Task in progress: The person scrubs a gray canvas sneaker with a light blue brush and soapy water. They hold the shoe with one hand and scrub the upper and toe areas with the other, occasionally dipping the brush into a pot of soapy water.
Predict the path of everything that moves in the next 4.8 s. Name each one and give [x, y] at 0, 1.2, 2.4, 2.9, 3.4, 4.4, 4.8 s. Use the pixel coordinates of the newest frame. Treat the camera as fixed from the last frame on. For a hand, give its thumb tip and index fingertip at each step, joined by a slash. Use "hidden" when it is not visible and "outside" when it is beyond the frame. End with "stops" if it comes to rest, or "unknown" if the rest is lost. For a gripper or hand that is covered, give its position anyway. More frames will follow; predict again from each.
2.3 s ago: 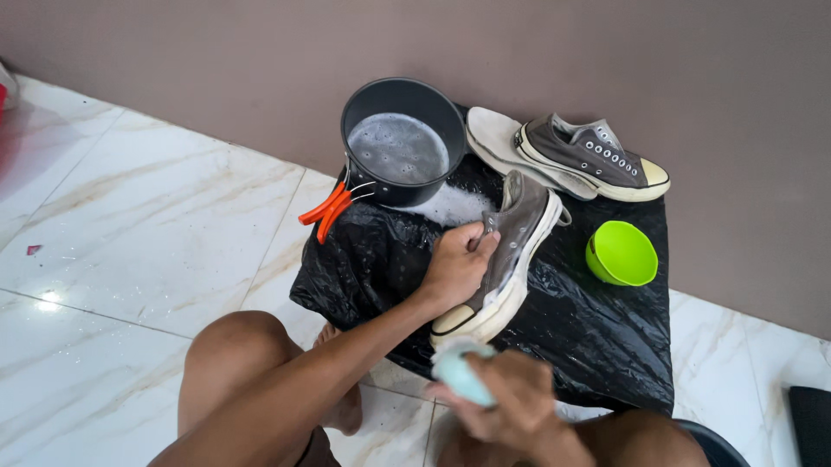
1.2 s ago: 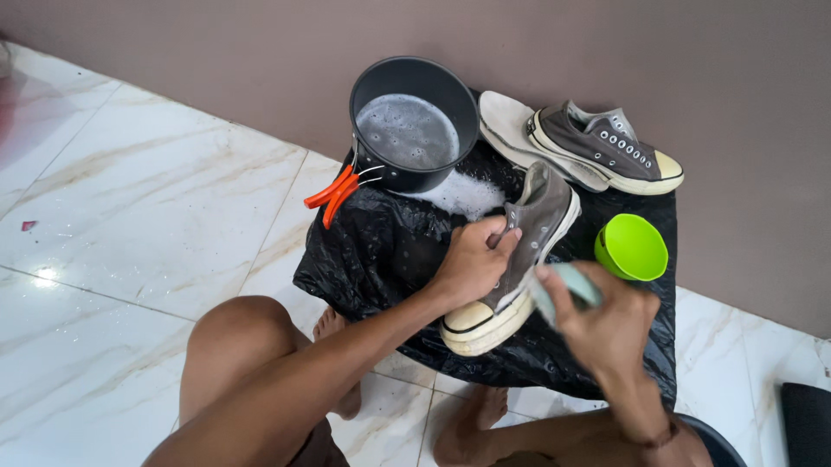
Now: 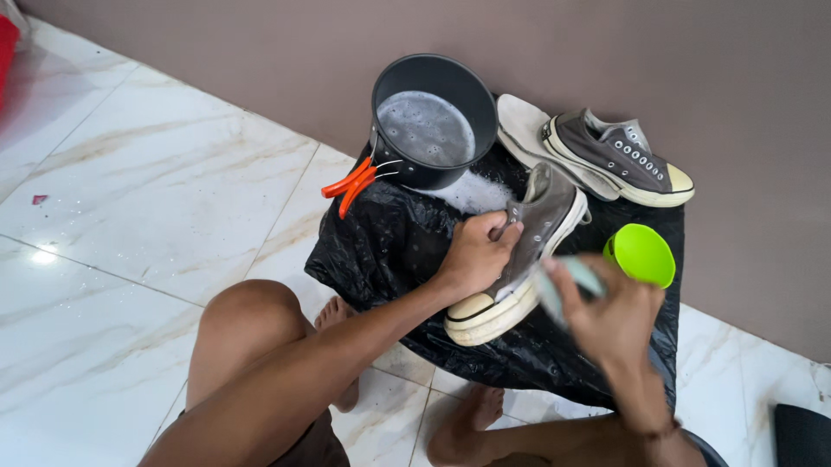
light blue scrub brush: [564, 285] [531, 332] [520, 340] [520, 337] [555, 304] [531, 336] [515, 341]
left hand: [517, 224]/[489, 245] [519, 226]/[500, 251] [529, 230]/[496, 252] [526, 230]/[504, 256] [523, 230]/[500, 256] [528, 233]/[507, 259] [524, 228]/[501, 253]
right hand: [549, 263]/[561, 264] [492, 337]/[511, 325] [499, 325]/[502, 341] [496, 318]/[514, 336] [542, 284]/[554, 299] [508, 321]/[527, 334] [493, 317]/[514, 340]

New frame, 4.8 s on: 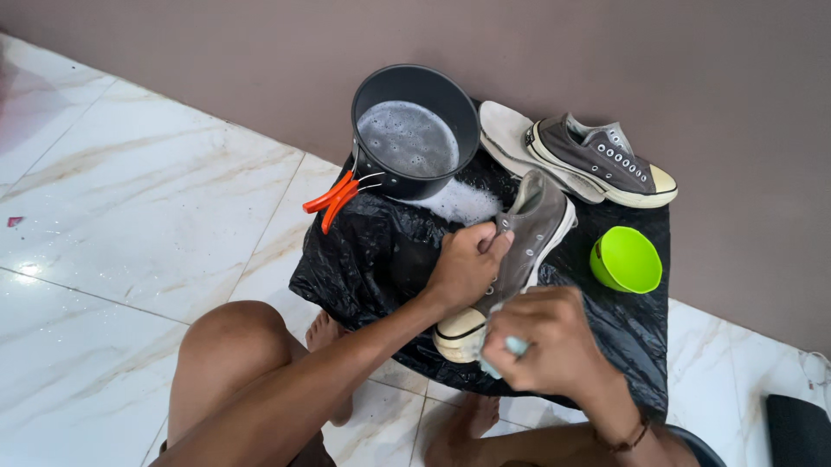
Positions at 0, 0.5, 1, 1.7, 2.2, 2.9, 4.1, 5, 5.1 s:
light blue scrub brush: [503, 352] [512, 321] [533, 319] [530, 324] [541, 295] [506, 336] [526, 323] [547, 271] [547, 266]
left hand: [510, 234]/[487, 260] [509, 232]/[488, 259] [512, 236]/[488, 263] [508, 235]/[486, 264] [518, 239]/[494, 271] [502, 228]/[479, 258] [502, 229]/[480, 259] [495, 224]/[475, 254] [493, 221]/[473, 253]
right hand: [480, 328]/[503, 350] [496, 305]/[513, 321] [518, 305]/[541, 318] [501, 316]/[529, 325] [517, 281]/[544, 293] [465, 334]/[504, 345] [498, 312]/[527, 330] [543, 248]/[558, 271] [545, 246]/[557, 267]

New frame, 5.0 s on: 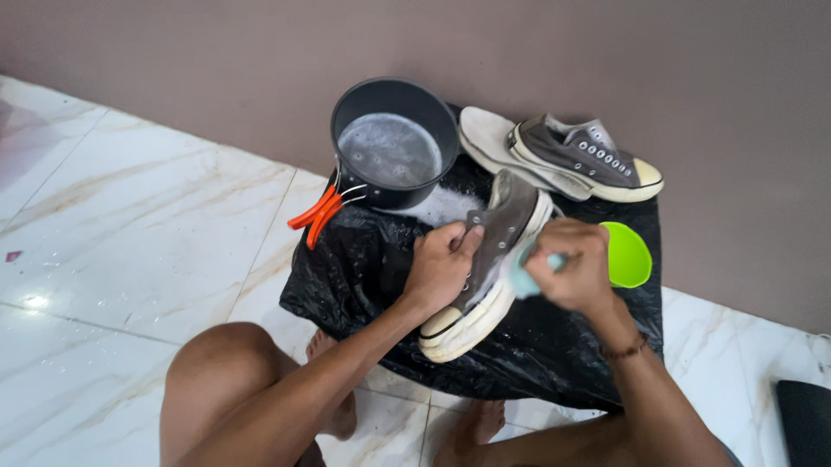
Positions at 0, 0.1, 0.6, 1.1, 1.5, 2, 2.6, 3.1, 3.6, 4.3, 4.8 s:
light blue scrub brush: [530, 271] [530, 267] [517, 279] [512, 302] [514, 289] [506, 290] [507, 283] [510, 300] [512, 289] [437, 366] [473, 344]
right hand: [524, 249]/[541, 271] [527, 246]/[540, 267] [521, 259]/[522, 279] [521, 296]/[519, 312] [518, 277]/[527, 301] [507, 273]/[523, 300] [503, 268]/[512, 286] [519, 284]/[535, 312] [521, 271]/[535, 301] [428, 364]/[442, 384] [462, 341]/[468, 358]

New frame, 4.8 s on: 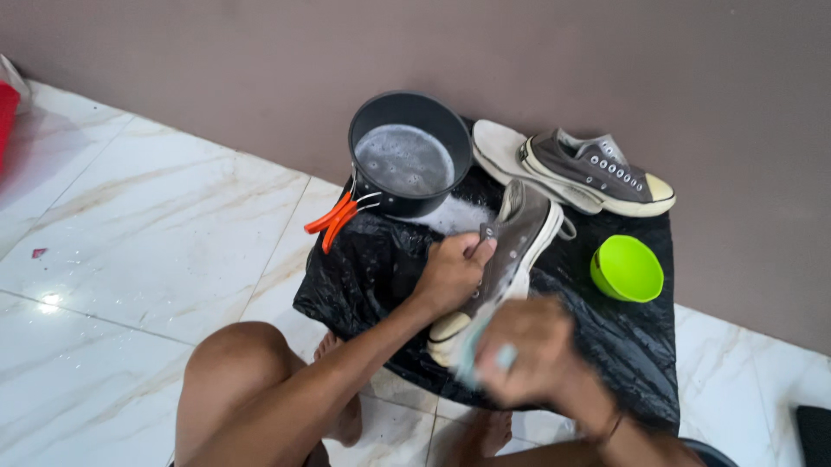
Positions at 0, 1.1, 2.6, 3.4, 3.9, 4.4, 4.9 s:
light blue scrub brush: [483, 350] [521, 300] [536, 281] [543, 289] [533, 321] [540, 301] [537, 260]
right hand: [472, 347]/[477, 365] [516, 285]/[523, 302] [540, 259]/[563, 282] [532, 271]/[557, 285] [509, 310]/[536, 318] [534, 279]/[564, 297] [544, 234]/[550, 256]

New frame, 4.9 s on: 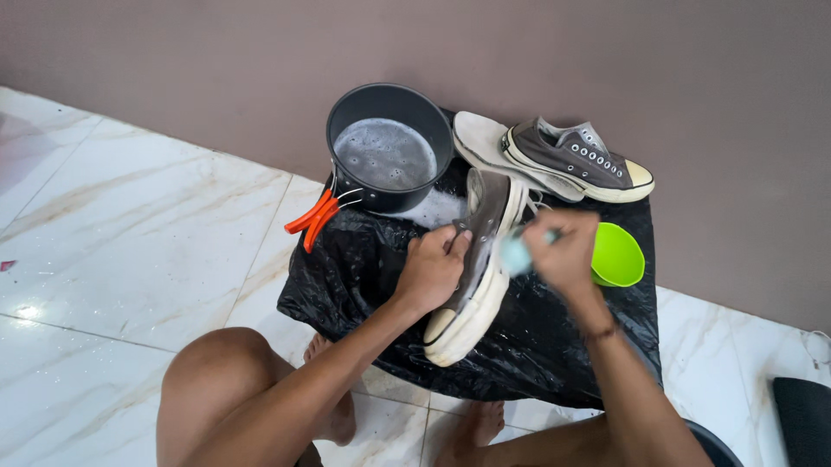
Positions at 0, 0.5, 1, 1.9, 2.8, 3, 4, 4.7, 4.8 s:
light blue scrub brush: [519, 250] [523, 238] [519, 255] [499, 304] [483, 319] [465, 326] [437, 373] [502, 288] [457, 339]
right hand: [526, 224]/[533, 246] [520, 214]/[540, 230] [510, 239]/[533, 251] [507, 290]/[508, 308] [469, 322]/[477, 335] [463, 330]/[467, 338] [426, 389]/[458, 406] [502, 275]/[512, 294] [446, 355]/[460, 353]

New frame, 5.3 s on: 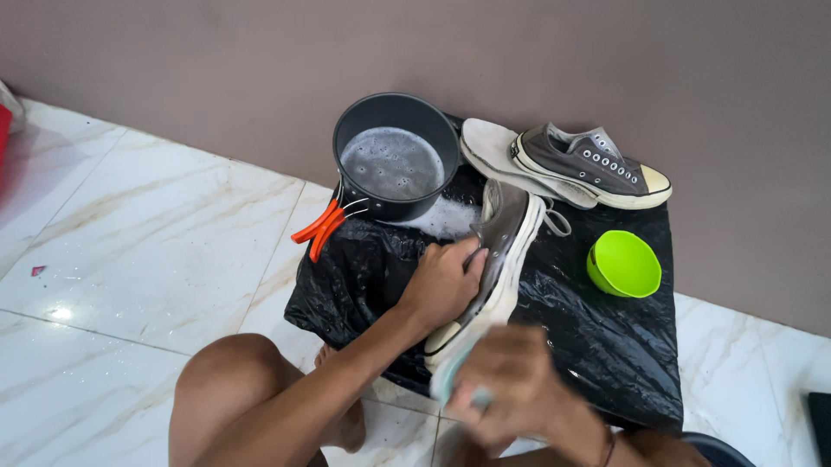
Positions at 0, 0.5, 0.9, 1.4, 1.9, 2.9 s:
light blue scrub brush: [454, 379] [452, 378] [436, 387] [446, 390] [524, 261] [521, 257]
right hand: [454, 377]/[468, 395] [456, 383]/[474, 409] [425, 414]/[451, 423] [429, 428]/[455, 426] [528, 230]/[552, 256] [503, 246]/[525, 260]

